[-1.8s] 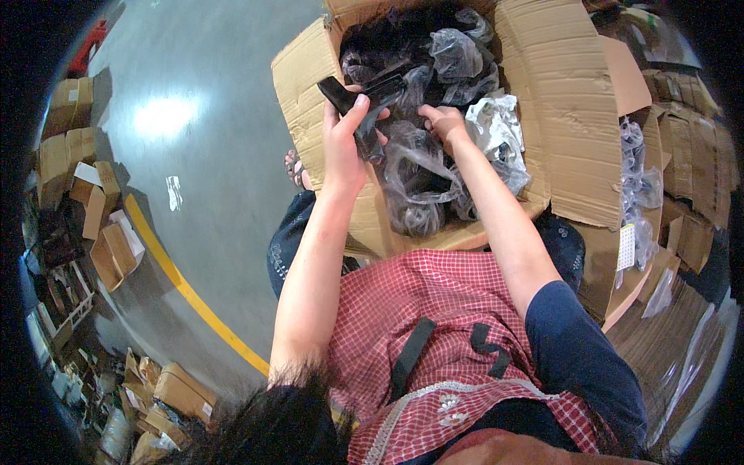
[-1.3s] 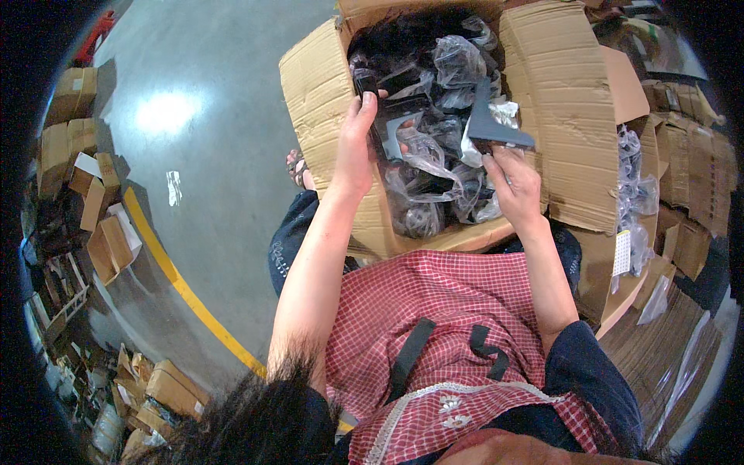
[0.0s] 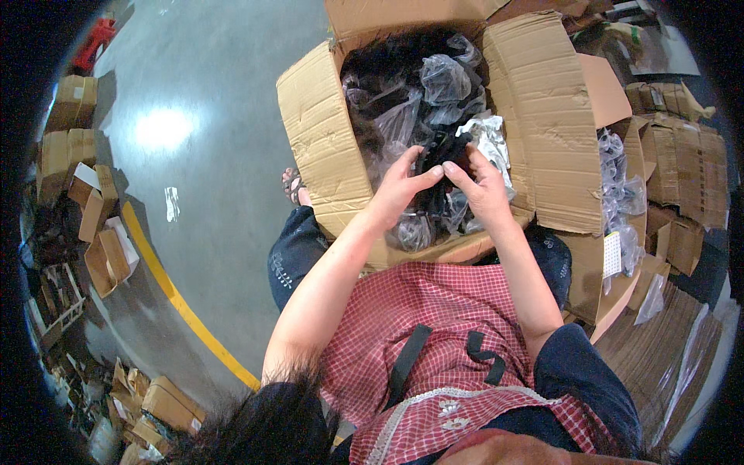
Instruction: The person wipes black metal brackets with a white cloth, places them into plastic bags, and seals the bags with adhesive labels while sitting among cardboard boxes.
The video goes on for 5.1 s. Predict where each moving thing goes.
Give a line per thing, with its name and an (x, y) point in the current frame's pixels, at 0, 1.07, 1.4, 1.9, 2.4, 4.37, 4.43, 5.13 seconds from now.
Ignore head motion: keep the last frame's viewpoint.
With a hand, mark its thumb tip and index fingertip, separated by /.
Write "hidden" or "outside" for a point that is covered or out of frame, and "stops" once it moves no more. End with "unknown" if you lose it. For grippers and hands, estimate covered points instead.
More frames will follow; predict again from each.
bunch of black metal brackets: (439, 151) (312, 121) (316, 119) (317, 114) (325, 121) (366, 128) (364, 126) (459, 277)
clear plastic bag: (445, 81) (440, 154) (549, 98) (529, 113) (523, 178) (505, 156) (491, 188) (482, 175)
left hand: (444, 172)/(432, 149) (324, 133)/(329, 121) (322, 129)/(333, 117) (317, 122)/(335, 108) (332, 126)/(337, 116) (393, 137)/(365, 113) (394, 143)/(367, 116) (474, 284)/(460, 244)
right hand: (449, 165)/(450, 147) (454, 177)/(453, 173) (567, 150)/(553, 125) (554, 160)/(545, 158) (563, 179)/(560, 169) (554, 145)/(552, 131) (507, 172)/(505, 160) (505, 261)/(503, 255)

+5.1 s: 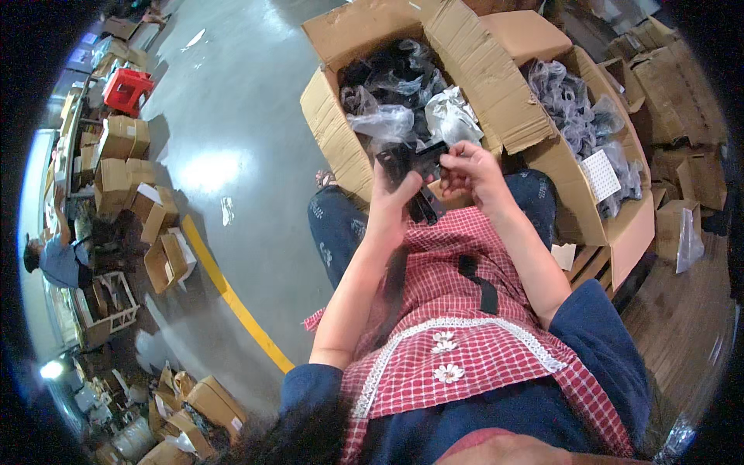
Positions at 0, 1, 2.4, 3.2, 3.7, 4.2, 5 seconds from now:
bunch of black metal brackets: (408, 174) (404, 195) (373, 179) (400, 212) (383, 189) (396, 197) (403, 195)
white cloth: (445, 113) (445, 113) (472, 136) (446, 177) (412, 197) (428, 203) (438, 192)
left hand: (415, 172)/(402, 151) (380, 189)/(412, 188) (357, 175)/(361, 168) (385, 205)/(416, 196) (380, 204)/(386, 184) (398, 197)/(403, 192) (396, 211)/(406, 208)
right hand: (443, 156)/(447, 158) (594, 173)/(596, 163) (475, 154)/(481, 135) (460, 174)/(439, 151) (404, 251)/(406, 213) (428, 239)/(411, 224) (433, 241)/(423, 228)

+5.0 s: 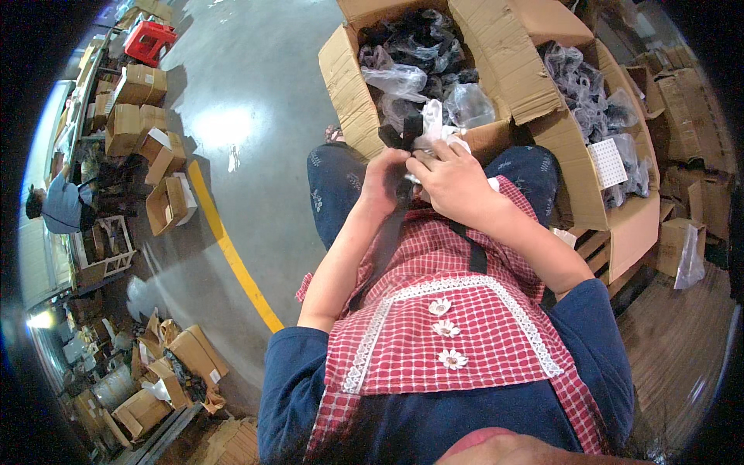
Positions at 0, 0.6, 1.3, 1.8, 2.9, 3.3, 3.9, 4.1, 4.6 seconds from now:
bunch of black metal brackets: (402, 137) (385, 124) (393, 130) (406, 131) (385, 138) (390, 132) (382, 126) (336, 124) (365, 127)
white cloth: (436, 134) (418, 125) (424, 139) (422, 159) (493, 110) (413, 158) (432, 180) (462, 161) (471, 148)
left hand: (393, 151)/(404, 151) (386, 137)/(404, 127) (385, 128)/(412, 128) (400, 135)/(420, 137) (377, 128)/(399, 122) (395, 135)/(409, 128) (385, 130)/(389, 127) (347, 131)/(346, 125) (371, 133)/(371, 125)
right hand: (425, 182)/(417, 167) (427, 163)/(406, 141) (431, 174)/(423, 153) (417, 201)/(408, 178) (501, 95)/(492, 88) (420, 191)/(400, 169) (425, 174)/(429, 157) (469, 122)/(454, 128) (457, 130)/(458, 134)

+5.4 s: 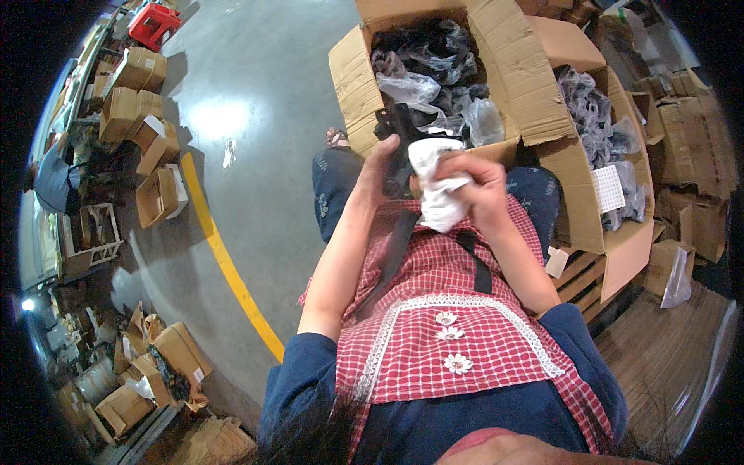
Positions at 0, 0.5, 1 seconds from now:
bunch of black metal brackets: (399, 137) (409, 150) (412, 145)
white cloth: (438, 180) (466, 164) (429, 177)
left hand: (395, 135)/(416, 135) (400, 141)/(418, 137) (411, 146)/(417, 151)
right hand: (453, 190)/(440, 175) (463, 170)/(454, 138) (428, 193)/(418, 158)

